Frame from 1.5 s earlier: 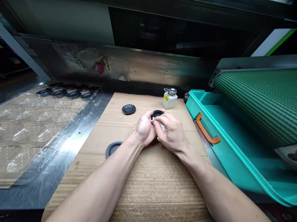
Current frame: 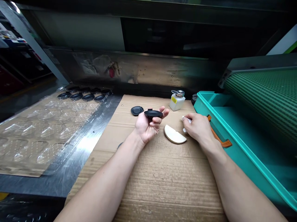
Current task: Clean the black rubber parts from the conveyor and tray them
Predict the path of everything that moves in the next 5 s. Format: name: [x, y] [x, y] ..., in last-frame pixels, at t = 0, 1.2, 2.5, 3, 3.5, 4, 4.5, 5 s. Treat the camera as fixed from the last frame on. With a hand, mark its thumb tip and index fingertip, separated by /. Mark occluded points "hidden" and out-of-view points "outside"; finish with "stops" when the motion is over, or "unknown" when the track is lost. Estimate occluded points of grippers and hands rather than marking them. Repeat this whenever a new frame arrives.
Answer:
black round rubber cap: [154, 114] [162, 123] [165, 129] [166, 126] [165, 126] [160, 122] [165, 126] [166, 128]
white twisted cloth: hidden [181, 121] hidden hidden hidden [174, 115] [174, 122] [173, 123]
left hand: [154, 110]/[162, 108] [161, 113]/[169, 121] [165, 117]/[169, 127] [165, 117]/[170, 127] [162, 117]/[168, 122] [159, 117]/[167, 120] [164, 117]/[170, 120] [164, 118]/[169, 123]

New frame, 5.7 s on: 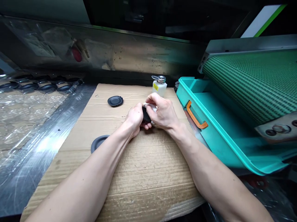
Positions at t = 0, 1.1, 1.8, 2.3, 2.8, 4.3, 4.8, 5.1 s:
black round rubber cap: [146, 115] [138, 103] [140, 104] [142, 105] [142, 105] [142, 104] [143, 108] [142, 107]
white half-round sponge pad: hidden [144, 92] [156, 97] [149, 105] [148, 115] [152, 97] [156, 98] [152, 100]
white twisted cloth: [153, 107] [182, 121] stops
left hand: [144, 105]/[151, 108] [135, 97]/[146, 95] [135, 97]/[144, 96] [139, 97]/[148, 97] [140, 99]/[149, 100] [138, 98]/[146, 98] [138, 99]/[147, 100] [140, 99]/[148, 99]
right hand: [152, 106]/[148, 104] [139, 111]/[136, 105] [151, 104]/[154, 90] [147, 104]/[149, 105] [148, 108]/[149, 110] [147, 102]/[150, 103] [156, 97]/[157, 98] [148, 100]/[152, 100]

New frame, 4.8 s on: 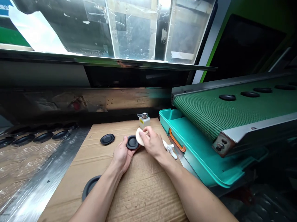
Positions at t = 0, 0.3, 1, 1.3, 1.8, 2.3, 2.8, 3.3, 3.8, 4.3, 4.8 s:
black round rubber cap: [133, 143] [132, 143] [133, 141] [134, 142] [121, 155] [72, 204] [95, 192] [98, 195] [58, 214] [69, 214] [79, 187]
white half-round sponge pad: [140, 136] [136, 138] [138, 150] [142, 142] [142, 142] [141, 149] stops
left hand: [128, 137]/[135, 136] [130, 136]/[136, 135] [131, 135]/[136, 133] [132, 138]/[138, 136] [115, 146]/[126, 146] [78, 203]/[75, 188] [99, 191]/[105, 179] [100, 211]/[105, 176] outside/[73, 195] outside/[82, 199] [73, 198]/[84, 174]
right hand: [141, 133]/[143, 133] [136, 137]/[140, 135] [136, 143]/[140, 144] [138, 140]/[142, 141] [142, 137]/[145, 138] [139, 144]/[143, 145] stops

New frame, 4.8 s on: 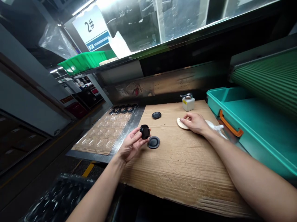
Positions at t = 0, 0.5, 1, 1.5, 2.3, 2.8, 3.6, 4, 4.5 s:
black round rubber cap: [145, 131] [157, 113] [151, 113] [149, 126] [152, 112] [159, 111] [160, 114] [153, 113] [152, 113]
left hand: [143, 134]/[146, 127] [159, 117]/[158, 110] [152, 112]/[152, 110] [143, 125]/[152, 119] [157, 119]/[156, 111] [159, 108]/[162, 106] [158, 112]/[162, 108] [157, 116]/[158, 110] outside

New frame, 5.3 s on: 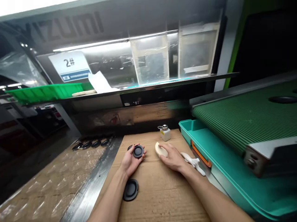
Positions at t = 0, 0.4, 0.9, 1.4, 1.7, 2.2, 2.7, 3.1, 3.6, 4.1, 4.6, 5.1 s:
black round rubber cap: [138, 151] [140, 149] [143, 151] [144, 150] [143, 150] [146, 151] [148, 156] [147, 152] [147, 153] [145, 157] [146, 150] [146, 152]
white half-round sponge pad: [161, 150] [137, 147] [141, 145] [150, 142] [141, 155] [141, 162] [144, 150] [146, 146] [147, 146] [143, 150] [153, 153] [152, 154]
left hand: [137, 145]/[139, 143] [139, 146]/[143, 143] [141, 147]/[147, 144] [138, 147]/[144, 143] [139, 146]/[144, 144] [143, 148]/[147, 145] [146, 149]/[151, 147] [144, 148]/[148, 146] [143, 148]/[146, 147] [144, 149]/[148, 148] [140, 147]/[148, 144] [142, 149]/[149, 148]
right hand: [161, 154]/[159, 146] [142, 154]/[142, 149] [145, 154]/[145, 149] [154, 148]/[154, 139] [150, 155]/[148, 150] [147, 156]/[148, 156] [151, 146]/[152, 146] [148, 149]/[150, 148] [150, 147]/[153, 146] [149, 147]/[152, 147] [157, 146]/[160, 147] [157, 148]/[161, 149]

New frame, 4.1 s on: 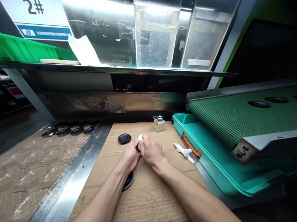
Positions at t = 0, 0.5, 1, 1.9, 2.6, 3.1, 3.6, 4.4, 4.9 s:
black round rubber cap: [138, 147] [139, 140] [139, 143] [138, 140] [144, 142] [144, 143] [137, 144] [147, 154] [134, 147]
white half-round sponge pad: [141, 139] [150, 143] [148, 144] [150, 139] [153, 142] [152, 144] [150, 148] stops
white twisted cloth: [185, 152] [185, 152] [185, 152] [185, 152] [185, 152] [185, 152] [186, 153] [158, 159] [170, 154]
left hand: [138, 139]/[142, 138] [134, 136]/[142, 134] [135, 139]/[143, 138] [144, 140]/[144, 135] [149, 146]/[138, 129] [152, 147]/[137, 128] [134, 137]/[144, 141] [144, 140]/[153, 155] [139, 140]/[141, 143]
right hand: [143, 137]/[146, 137] [151, 137]/[153, 138] [151, 138]/[154, 139] [153, 134]/[154, 136] [151, 140]/[152, 141] [151, 141]/[152, 142] [175, 143]/[177, 145] [150, 148]/[150, 152] [161, 141]/[161, 143]

